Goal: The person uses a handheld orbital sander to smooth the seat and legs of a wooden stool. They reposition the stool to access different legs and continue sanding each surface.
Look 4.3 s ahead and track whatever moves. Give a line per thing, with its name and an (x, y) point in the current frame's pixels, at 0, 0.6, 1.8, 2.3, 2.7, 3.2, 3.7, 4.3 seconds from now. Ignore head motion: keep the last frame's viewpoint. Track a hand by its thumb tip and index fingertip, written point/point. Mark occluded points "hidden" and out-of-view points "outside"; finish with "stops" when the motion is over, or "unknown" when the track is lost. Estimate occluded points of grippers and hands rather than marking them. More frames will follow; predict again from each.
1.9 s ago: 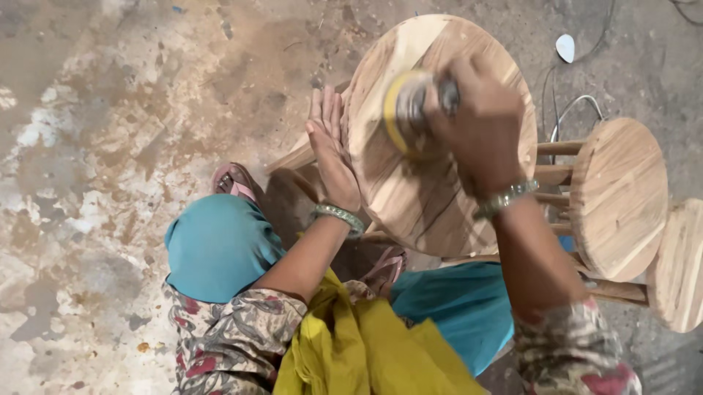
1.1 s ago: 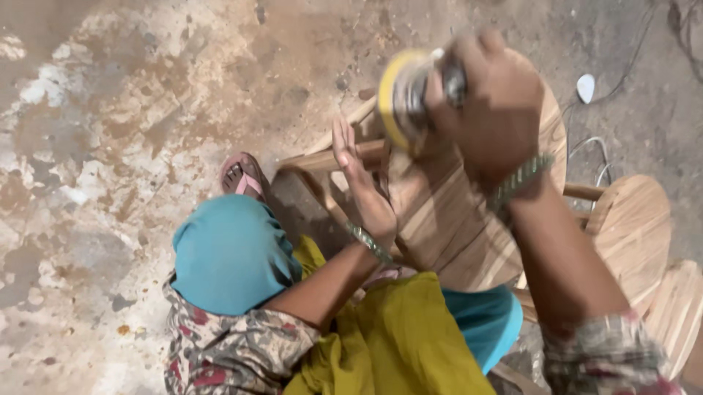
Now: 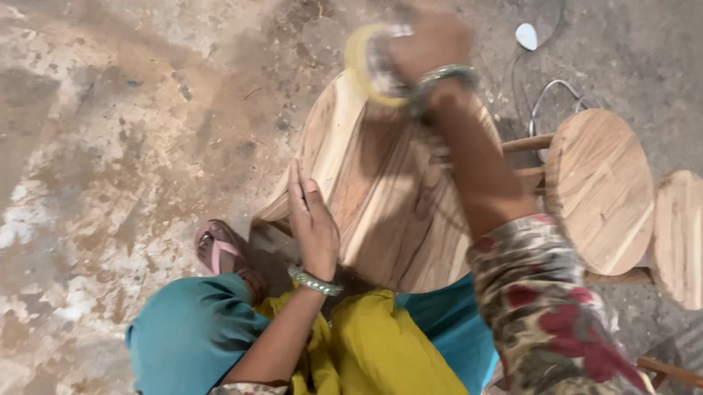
handheld orbital sander with blue disc: (382, 64) (347, 138) (364, 213) hidden hidden hidden (462, 232) (401, 264)
round wooden stool with streaked seat: (401, 178) (425, 212) stops
left hand: (310, 181)/(295, 160) (259, 213)/(254, 174) (387, 150)/(372, 126) unknown
right hand: (390, 44)/(404, 16) (347, 125)/(364, 108) (340, 170)/(354, 147) (345, 139)/(359, 128) unknown

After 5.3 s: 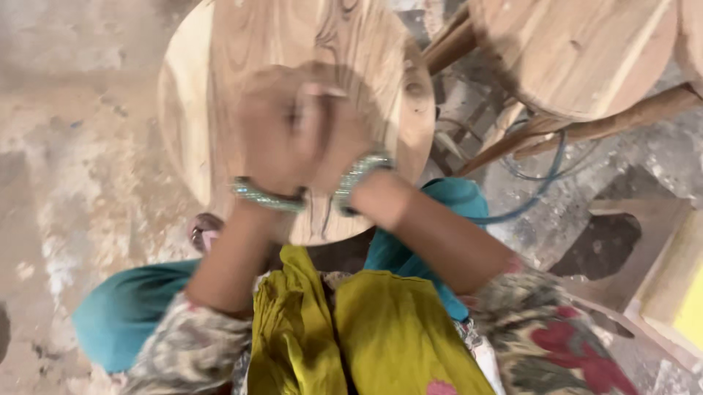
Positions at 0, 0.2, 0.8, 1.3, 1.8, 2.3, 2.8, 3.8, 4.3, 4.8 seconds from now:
handheld orbital sander with blue disc: (365, 110) (374, 100) (386, 87) (309, 211) (387, 124) (330, 66) (272, 6) outside (185, 124) (215, 133)
left hand: (317, 90)/(330, 94) (423, 63)/(416, 48) (450, 52)/(431, 35) (334, 171)/(352, 167) (444, 101)/(443, 82) (183, 11)/(192, 18) outside outside (131, 45)/(147, 40) (175, 70)/(196, 70)
right hand: (276, 130)/(290, 116) (369, 78)/(389, 61) (389, 65)/(404, 34) (270, 175)/(270, 178) (393, 114)/(434, 72) (198, 80)/(203, 55) outside outside (152, 97)/(162, 83) (197, 129)/(202, 119)

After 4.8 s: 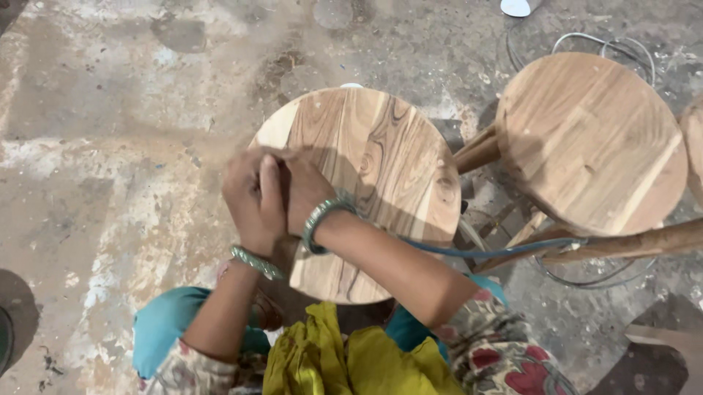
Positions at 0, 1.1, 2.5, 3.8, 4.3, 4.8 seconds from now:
handheld orbital sander with blue disc: (280, 203) (309, 114) (322, 194) (414, 230) (345, 265) (297, 246)
left hand: (269, 156)/(282, 157) (322, 39)/(327, 43) (324, 143)/(333, 145) (434, 201)/(437, 192) (358, 242)/(365, 229) (302, 224)/(309, 217)
right hand: (265, 197)/(271, 189) (292, 76)/(303, 73) (308, 175)/(318, 163) (397, 206)/(406, 176) (331, 261)/(336, 222) (285, 242)/(293, 231)

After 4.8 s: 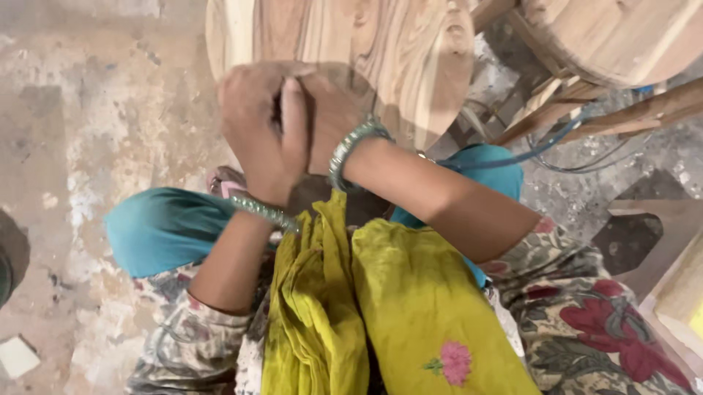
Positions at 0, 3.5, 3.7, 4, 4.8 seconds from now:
handheld orbital sander with blue disc: (288, 118) (421, 47) (432, 22) (425, 55) (400, 31)
left hand: (292, 79)/(299, 73) (482, 22)/outside outside (462, 9)/outside (237, 121)/(222, 91)
right hand: (273, 121)/(281, 109) (428, 32)/outside (432, 16)/outside (404, 45)/(424, 18) (394, 25)/outside

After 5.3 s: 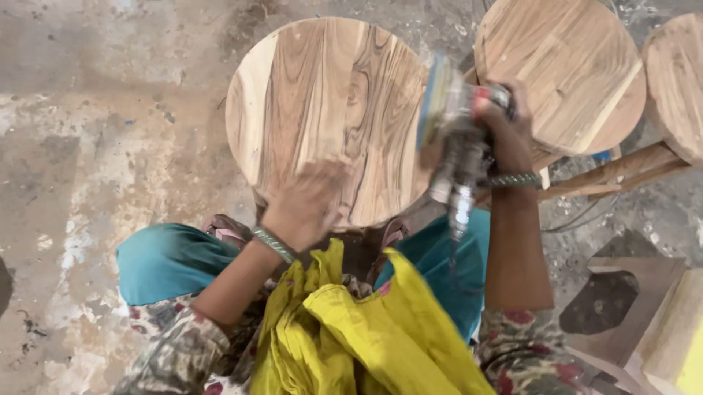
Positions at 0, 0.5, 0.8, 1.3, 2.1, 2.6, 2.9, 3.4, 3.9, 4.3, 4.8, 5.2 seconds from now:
handheld orbital sander with blue disc: (459, 118) (489, 190) (478, 188) (479, 186) (504, 221) (471, 181) (480, 157) (489, 151) (481, 173) (502, 184) (496, 189) (496, 180)
round wooden stool with streaked seat: (332, 123) (332, 123) (332, 123) (332, 123) (332, 123) (332, 139) (335, 131) (346, 142) (319, 142) (320, 142) (296, 142) (325, 89)
left hand: (346, 208)/(348, 167) (398, 90)/(406, 56) (285, 64)/(279, 30) (294, 198)/(293, 162) (375, 53)/(366, 58) (239, 68)/(226, 67) (214, 106)/(222, 114) (235, 165)/(233, 153) (302, 246)/(289, 230) (404, 226)/(405, 216) (369, 240)/(363, 218) (345, 152)/(326, 144)
right hand: (484, 107)/(490, 85) (521, 201)/(514, 194) (518, 201)/(506, 197) (515, 203)/(499, 198) (528, 244)/(512, 240) (508, 197)/(496, 201) (519, 169)/(504, 170) (522, 169)/(510, 170) (518, 188)/(502, 197) (529, 207)/(527, 200) (525, 217)/(526, 206) (535, 204)/(518, 211)

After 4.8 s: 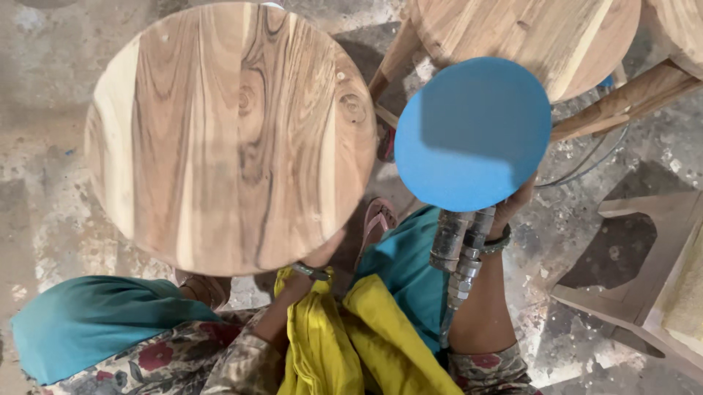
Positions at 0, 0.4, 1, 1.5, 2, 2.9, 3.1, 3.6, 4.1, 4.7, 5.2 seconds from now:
handheld orbital sander with blue disc: (472, 147) (466, 138) (465, 148) (439, 136) (425, 131) (427, 126) (428, 125) (390, 133) (358, 133) (393, 108) (377, 119)
round wooden stool with streaked seat: (231, 138) (208, 75) (252, 28) (226, 29) (212, 19) (187, 63) (169, 71) (119, 85) (60, 140) (40, 166) (162, 156)
left hand: (344, 227)/(335, 204) (284, 140)/(265, 134) (295, 64)/(269, 54) (278, 45)/(250, 30) (240, 39)/(219, 50) (213, 56)/(181, 60) (184, 63)/(143, 57) (139, 98)/(94, 84) (76, 176)/(73, 172) outside/(15, 168) (99, 159)/(109, 166)
right hand: (509, 174)/(510, 161) (514, 160)/(496, 171) (503, 174)/(492, 176) (491, 131)/(477, 108) (472, 126)/(457, 97) (480, 123)/(453, 100) (480, 118)/(454, 104) (426, 120)/(424, 98) (395, 117)/(391, 92) (436, 101)/(426, 81) (419, 104)/(413, 79)

